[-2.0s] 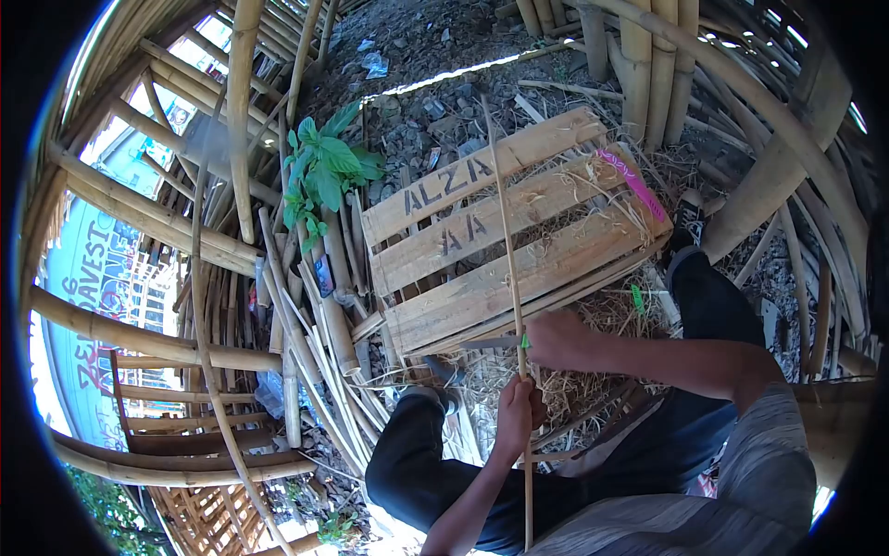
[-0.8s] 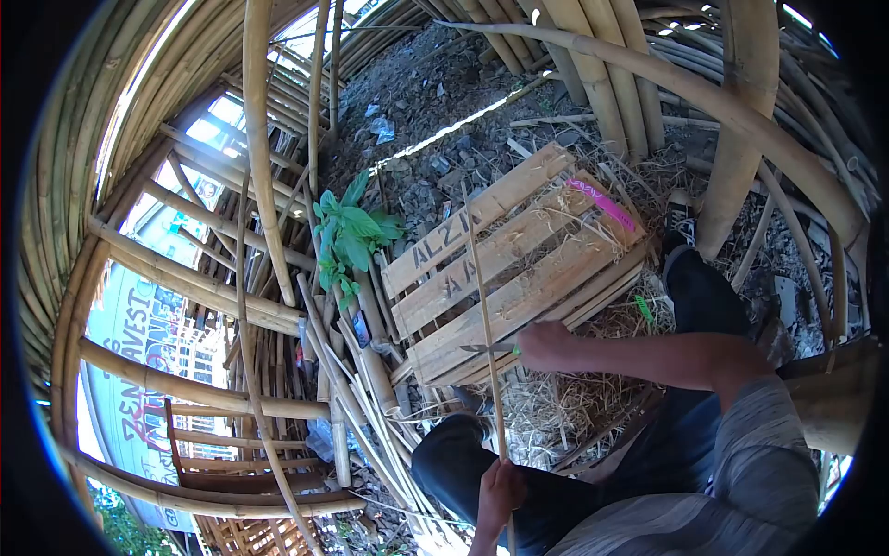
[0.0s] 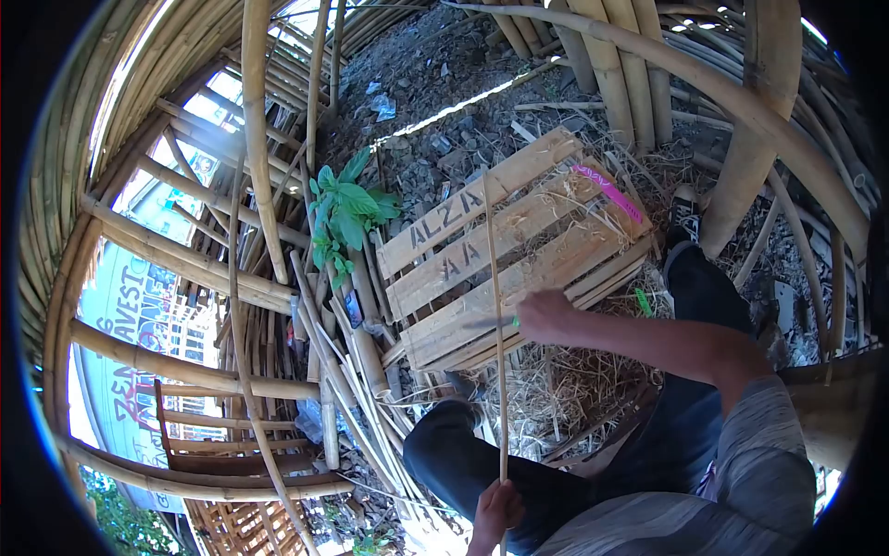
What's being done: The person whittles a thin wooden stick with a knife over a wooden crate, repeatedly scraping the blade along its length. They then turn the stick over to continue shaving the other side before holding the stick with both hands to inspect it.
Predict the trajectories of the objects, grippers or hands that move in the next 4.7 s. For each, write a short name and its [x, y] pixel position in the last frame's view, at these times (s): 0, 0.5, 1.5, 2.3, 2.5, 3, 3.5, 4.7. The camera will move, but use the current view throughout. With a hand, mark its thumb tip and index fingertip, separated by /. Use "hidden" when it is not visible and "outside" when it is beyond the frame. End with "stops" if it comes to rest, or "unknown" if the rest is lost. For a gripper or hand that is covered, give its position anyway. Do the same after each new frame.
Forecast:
thin bamboo stick: [501, 378] [499, 384] [509, 400] [500, 414] [505, 421] [506, 432] [503, 431] [502, 414]
knife with green handle: [507, 321] [503, 395] [512, 349] [507, 325] [501, 393] [501, 337] [504, 357] [501, 372]
left hand: [505, 484]/[506, 497] [513, 531]/[511, 524] [505, 529]/[514, 542] [518, 553]/outside outside/[521, 555] outside [508, 552]/[503, 551] [512, 440]/[515, 446]
right hand: [529, 325]/[536, 324] [531, 366]/[538, 363] [538, 362]/[546, 358] [527, 331]/[535, 330] [528, 366]/[536, 363] [522, 340]/[529, 338] [525, 357]/[530, 350] [524, 367]/[532, 367]

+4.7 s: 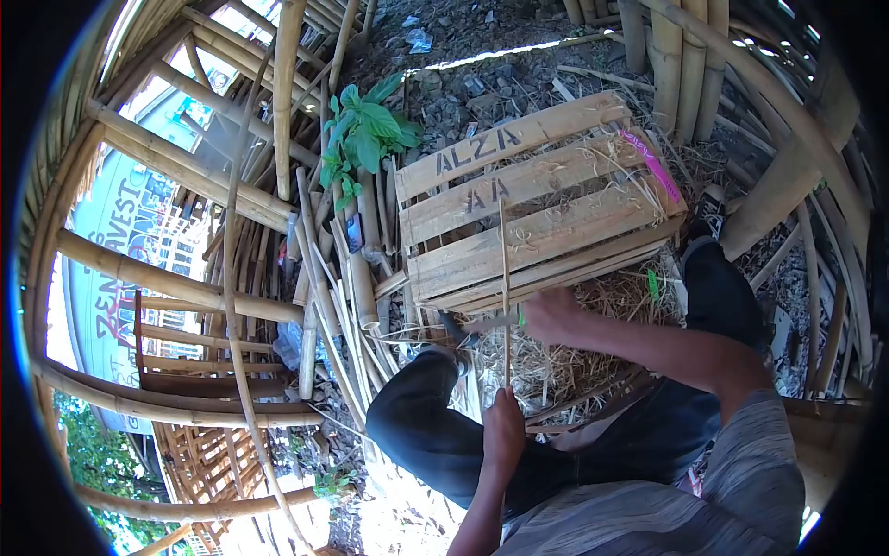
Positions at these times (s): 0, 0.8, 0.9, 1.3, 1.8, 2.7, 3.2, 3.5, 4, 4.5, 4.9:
thin bamboo stick: [507, 364] [506, 371] [507, 360] [509, 381] [503, 379] [511, 380] [509, 385] [505, 348] [526, 299] [521, 294] [503, 306]
knife with green handle: [511, 320] [516, 320] [507, 369] [510, 367] [506, 350] [505, 357] [505, 349] [524, 284] [551, 202] [551, 216] [510, 284]
left hand: [514, 394]/[514, 402] [508, 402]/[512, 421] [509, 402]/[511, 421] [509, 404]/[511, 425] [504, 402]/[506, 421] [509, 409]/[509, 429] [509, 423]/[509, 444] [503, 403]/[509, 422] [519, 366]/[524, 384] [517, 364]/[524, 379] [505, 357]/[517, 372]
right hand: [536, 319]/[544, 321] [541, 327]/[548, 325] [536, 356]/[543, 354] [533, 354]/[539, 351] [531, 341]/[537, 340] [524, 354]/[533, 352] [532, 340]/[542, 339] [517, 310]/[521, 318] [539, 238]/[525, 246] [530, 235]/[524, 248] [521, 288]/[536, 285]

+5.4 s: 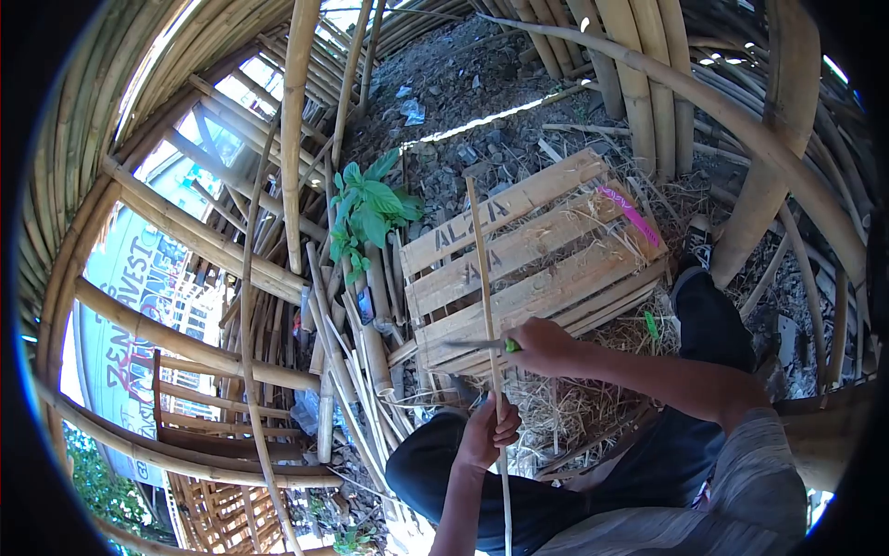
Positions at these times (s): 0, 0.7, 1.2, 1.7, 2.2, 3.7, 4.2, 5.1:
thin bamboo stick: [495, 370] [516, 298] [504, 305] [502, 323] [501, 319] [523, 335] [504, 329] [508, 330]
knife with green handle: [499, 345] [531, 277] [517, 327] [518, 307] [506, 329] [525, 294] [530, 297] [536, 256]
left hand: [489, 393]/[502, 415] [507, 319]/[520, 338] [505, 329]/[512, 353] [507, 335]/[514, 356] [499, 333]/[507, 355] [527, 354]/[526, 369] [509, 350]/[513, 367] [512, 357]/[514, 372]
right hand: [507, 357]/[515, 352] [514, 286]/[520, 302] [526, 330]/[532, 321] [530, 303]/[532, 296] [516, 333]/[522, 322] [542, 282]/[553, 281] [542, 297]/[551, 292] [549, 268]/[558, 265]

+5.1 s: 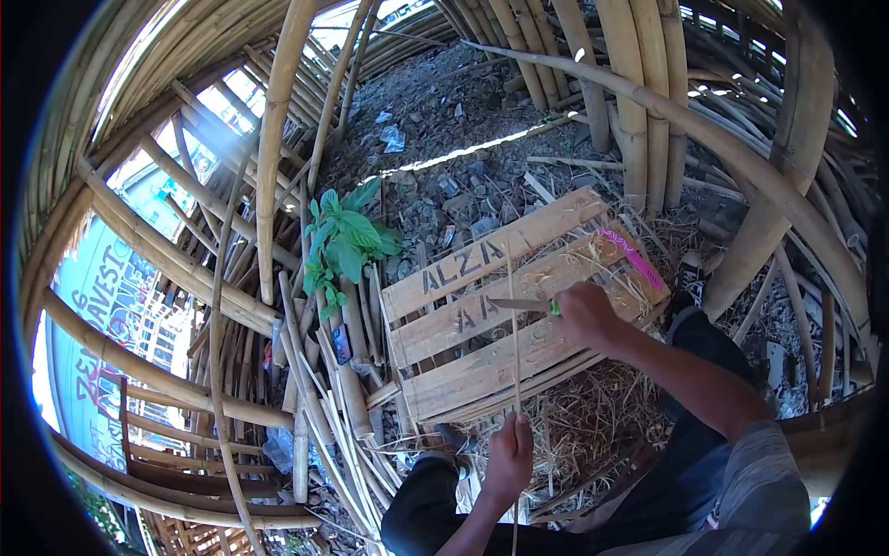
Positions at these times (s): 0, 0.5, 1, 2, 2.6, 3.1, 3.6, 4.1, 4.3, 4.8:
thin bamboo stick: [517, 389] [514, 391] [547, 391] [528, 391] [518, 386] [527, 384] [533, 396] [549, 396] [534, 395] [535, 394]
knife with green handle: [542, 306] [531, 345] [581, 266] [555, 280] [519, 397] [529, 398] [548, 334] [559, 296] [530, 377] [551, 342]
left hand: [523, 419]/[524, 432] [523, 417]/[524, 429] [544, 423]/[552, 439] [527, 406]/[537, 415] [513, 404]/[519, 431] [517, 413]/[521, 442] [528, 426]/[535, 455] [541, 430]/[547, 460] [532, 424]/[538, 453] [530, 428]/[534, 459]
right hand: [556, 319]/[565, 315] [546, 351]/[554, 345] [575, 275]/[583, 285] [543, 295]/[551, 312] [533, 395]/[541, 384] [545, 374]/[552, 369] [557, 357]/[557, 351] [557, 315]/[570, 316] [542, 370]/[556, 368] [560, 344]/[565, 341]

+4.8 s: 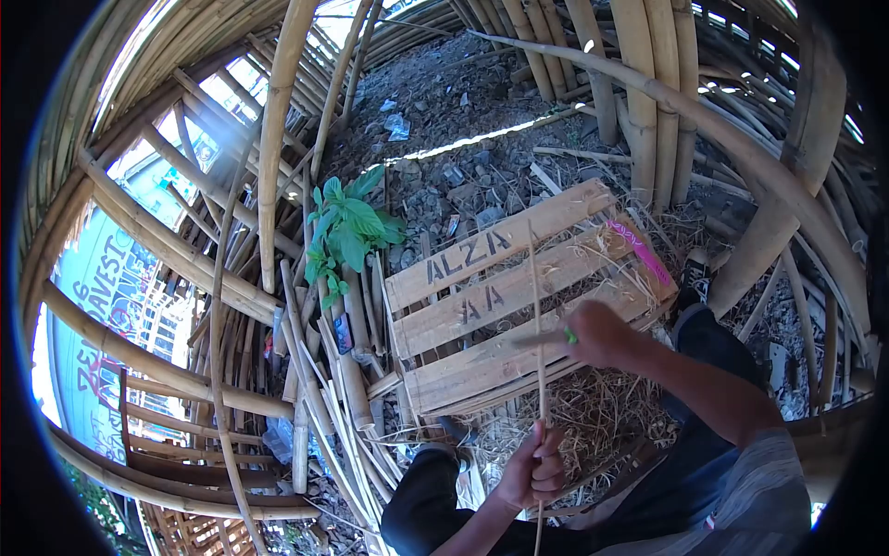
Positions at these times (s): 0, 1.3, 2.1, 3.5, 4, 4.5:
knife with green handle: [558, 336] [534, 368] [538, 364] [536, 359] [533, 374] [532, 372]
right hand: [567, 338]/[573, 336] [555, 376]/[559, 363] [548, 370]/[561, 362] [543, 369]/[558, 360] [543, 378]/[553, 367] [541, 379]/[553, 367]

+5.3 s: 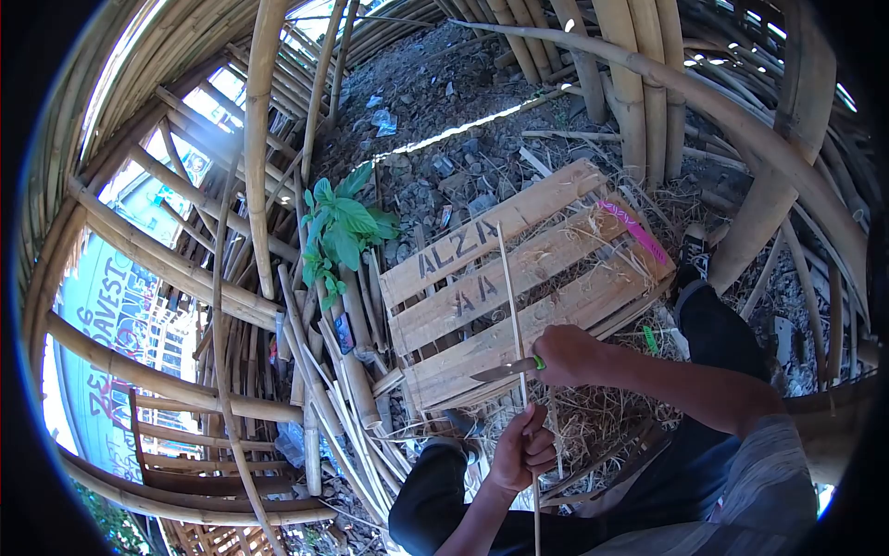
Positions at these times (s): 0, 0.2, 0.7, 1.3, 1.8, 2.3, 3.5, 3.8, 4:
thin bamboo stick: [524, 386] [525, 387] [527, 389] [534, 389] stops
knife with green handle: [526, 366] [526, 365] [528, 353] [543, 300] [541, 312] [538, 344] [533, 340] [532, 346] [536, 316]
right hand: [538, 371]/[548, 361] [535, 373]/[546, 362] [539, 358]/[551, 351] [547, 312]/[561, 312] [545, 321]/[559, 322] [543, 338]/[559, 336] [550, 351]/[555, 339] [551, 353]/[555, 340] [552, 338]/[560, 328]

